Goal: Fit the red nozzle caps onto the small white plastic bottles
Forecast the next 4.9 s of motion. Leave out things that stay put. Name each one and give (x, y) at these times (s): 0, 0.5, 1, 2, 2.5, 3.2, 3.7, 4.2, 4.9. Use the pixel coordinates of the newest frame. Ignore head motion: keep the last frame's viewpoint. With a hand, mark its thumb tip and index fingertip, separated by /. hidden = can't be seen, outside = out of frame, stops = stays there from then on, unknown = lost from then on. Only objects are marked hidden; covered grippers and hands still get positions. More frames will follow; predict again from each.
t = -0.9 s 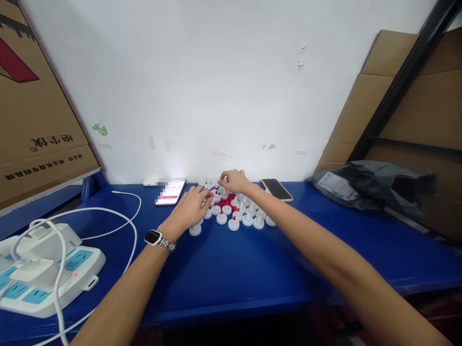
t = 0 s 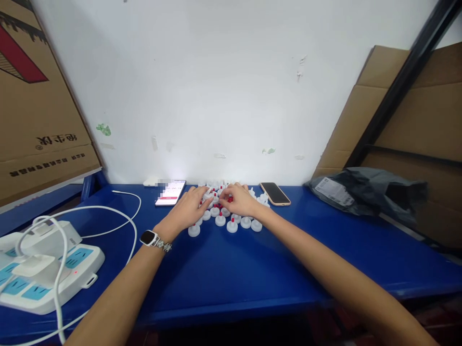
white plastic nozzle top: (208, 197) (208, 197) (213, 198) (219, 197) (218, 199) hidden hidden hidden hidden
white plastic nozzle top: hidden hidden hidden hidden hidden hidden hidden (208, 187) (211, 197)
left hand: (214, 198)/(212, 197) (214, 199)/(211, 198) (219, 201)/(216, 201) (222, 202)/(219, 205) (224, 202)/(220, 203) (214, 200)/(213, 202) (205, 197)/(206, 199) (204, 196)/(204, 195) (213, 199)/(212, 198)
right hand: (220, 199)/(221, 204) (220, 208)/(221, 207) (220, 185)/(220, 185) (222, 187)/(223, 191) (220, 187)/(225, 198) (224, 189)/(228, 193) (219, 187)/(224, 190) (209, 181)/(210, 183) (217, 203)/(221, 203)

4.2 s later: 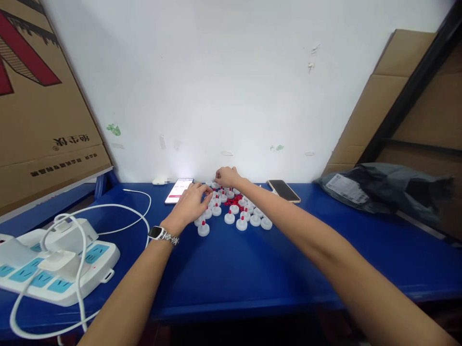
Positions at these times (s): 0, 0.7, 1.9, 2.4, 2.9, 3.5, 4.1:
white plastic nozzle top: (216, 185) (219, 194) (229, 195) hidden hidden hidden hidden
white plastic nozzle top: hidden hidden hidden hidden (221, 183) (217, 193) (218, 195)
left hand: (213, 194)/(212, 193) (222, 196)/(220, 196) (233, 200)/(229, 203) (210, 192)/(208, 189) (213, 195)/(213, 197) (224, 197)/(220, 188) (222, 198)/(220, 199)
right hand: (216, 179)/(218, 181) (225, 201)/(229, 201) (231, 186)/(234, 197) (220, 175)/(221, 179) (219, 177)/(220, 178) (221, 184)/(224, 192) (224, 203)/(229, 204)

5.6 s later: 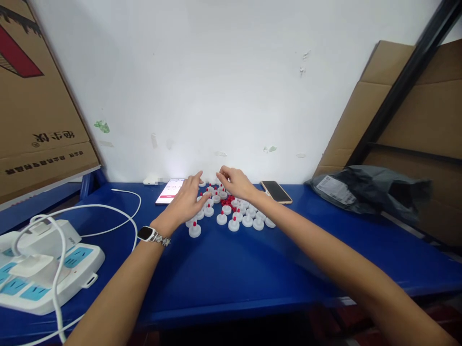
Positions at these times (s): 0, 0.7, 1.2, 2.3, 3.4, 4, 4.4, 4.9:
white plastic nozzle top: hidden hidden (214, 178) (216, 195) (216, 195) (217, 195) (216, 196) (222, 198)
left hand: (211, 194)/(207, 177) (207, 197)/(208, 197) (210, 195)/(209, 186) (219, 200)/(218, 199) (218, 201)/(216, 201) (218, 201)/(216, 202) (220, 200)/(219, 199) (227, 203)/(227, 196)
right hand: (219, 176)/(221, 181) (215, 176)/(217, 178) (214, 174)/(215, 176) (226, 196)/(229, 197) (225, 202)/(227, 201) (224, 202)/(227, 200) (226, 190)/(227, 190) (226, 190)/(227, 193)

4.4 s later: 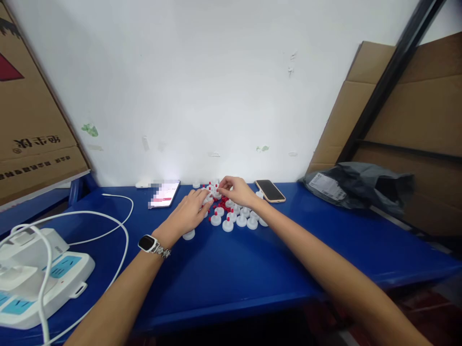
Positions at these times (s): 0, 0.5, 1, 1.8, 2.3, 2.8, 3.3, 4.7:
white plastic nozzle top: (209, 198) (214, 199) (218, 199) hidden hidden hidden hidden hidden
white plastic nozzle top: hidden hidden hidden hidden (196, 186) (199, 195) (203, 197) (214, 198)
left hand: (213, 202)/(212, 200) (219, 204)/(219, 198) (223, 206)/(225, 197) (190, 199)/(193, 197) (191, 197)/(196, 197) (205, 196)/(203, 189) (209, 199)/(207, 197) (220, 203)/(220, 197)
right hand: (219, 191)/(220, 191) (218, 191)/(219, 194) (221, 192)/(222, 203) (196, 186)/(198, 187) (195, 181)/(198, 181) (203, 185)/(206, 193) (220, 208)/(220, 208) (218, 189)/(221, 192)

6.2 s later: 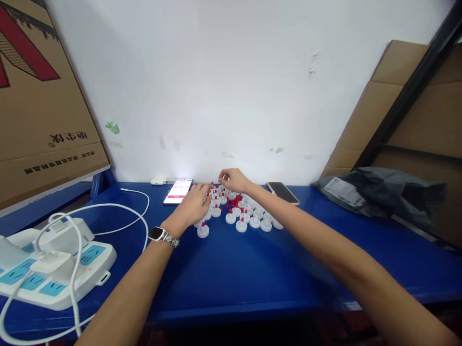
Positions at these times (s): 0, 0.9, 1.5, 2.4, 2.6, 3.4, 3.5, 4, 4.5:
left hand: (212, 194)/(216, 189) (234, 204)/(233, 203) (236, 203)/(233, 199) (241, 205)/(240, 202) (243, 205)/(242, 202) (235, 199)/(235, 189) (235, 199)/(235, 192) (236, 201)/(235, 194) (240, 205)/(237, 195)
right hand: (220, 181)/(220, 182) (249, 203)/(249, 205) (245, 201)/(245, 204) (243, 192)/(244, 194) (243, 193)/(245, 194) (250, 203)/(252, 204) (248, 202)/(249, 202) (240, 195)/(241, 197) (240, 190)/(239, 194)

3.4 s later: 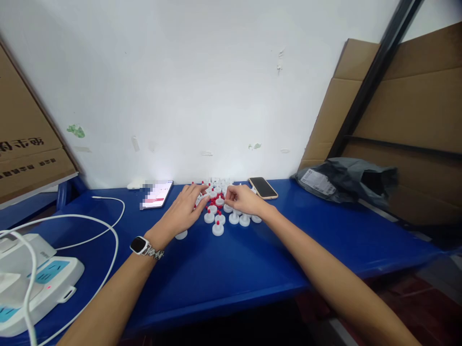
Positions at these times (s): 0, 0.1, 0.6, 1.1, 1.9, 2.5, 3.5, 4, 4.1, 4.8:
white plastic nozzle top: (203, 198) (202, 198) (203, 198) (209, 199) (207, 199) (208, 199) (209, 198) (211, 198) stops
red nozzle cap: hidden hidden hidden hidden hidden (222, 202) (219, 195) (216, 194) stops
left hand: (210, 199)/(211, 189) (210, 199)/(211, 192) (211, 201)/(212, 193) (215, 204)/(214, 195) (212, 201)/(212, 200) (212, 202)/(213, 201) (212, 202)/(214, 201) (215, 203)/(217, 201) (215, 203)/(216, 199) (218, 204)/(216, 180)
right hand: (227, 201)/(229, 202) (225, 201)/(227, 201) (218, 194)/(220, 196) (215, 190)/(216, 193) (220, 202)/(224, 203) (221, 209)/(225, 208) (220, 197)/(221, 196) (217, 195)/(218, 195) (217, 192)/(217, 194) (214, 190)/(223, 191)

